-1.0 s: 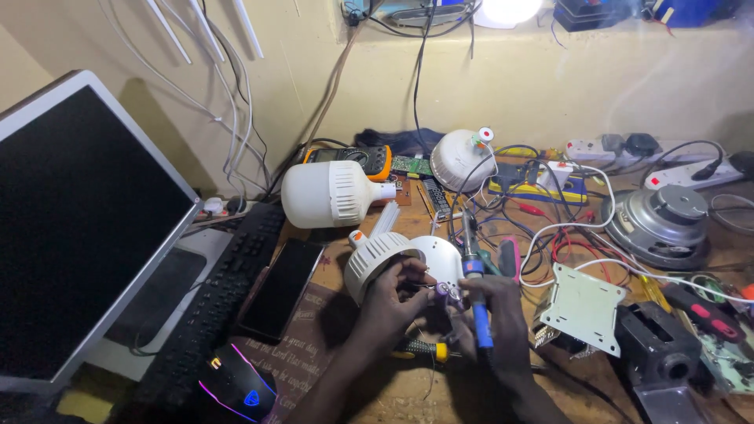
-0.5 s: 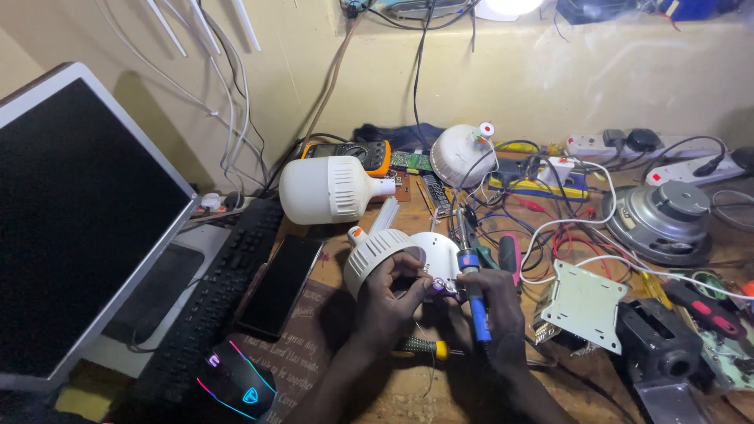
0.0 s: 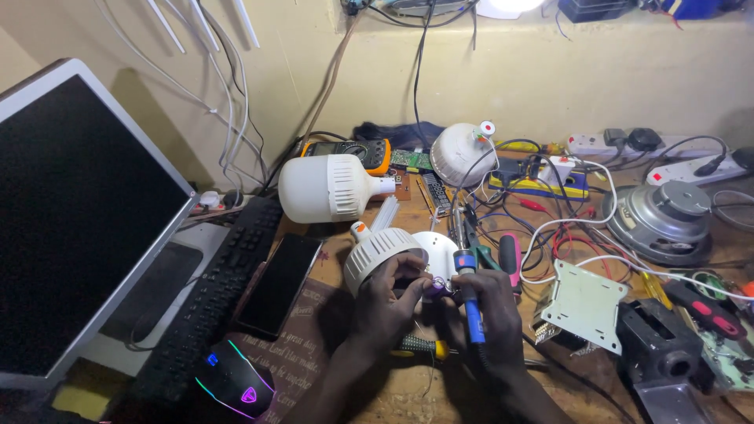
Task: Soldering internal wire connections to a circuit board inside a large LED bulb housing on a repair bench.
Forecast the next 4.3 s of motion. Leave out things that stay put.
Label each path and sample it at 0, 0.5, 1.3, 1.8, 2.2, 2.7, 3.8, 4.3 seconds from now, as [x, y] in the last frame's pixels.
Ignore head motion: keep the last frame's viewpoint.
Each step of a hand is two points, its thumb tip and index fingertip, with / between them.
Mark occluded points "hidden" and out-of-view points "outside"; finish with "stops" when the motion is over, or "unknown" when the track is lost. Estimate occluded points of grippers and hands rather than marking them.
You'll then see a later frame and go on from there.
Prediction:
blue-handled soldering iron: [465, 264] [467, 263] [487, 309] [491, 344] [489, 343] [493, 341] [491, 338] [503, 310]
right hand: [446, 299]/[458, 282] [447, 298]/[460, 280] [477, 335]/[491, 331] [504, 390]/[498, 373] [491, 365]/[495, 369] [500, 371]/[504, 363] [496, 367]/[500, 362] [489, 341]/[506, 332]

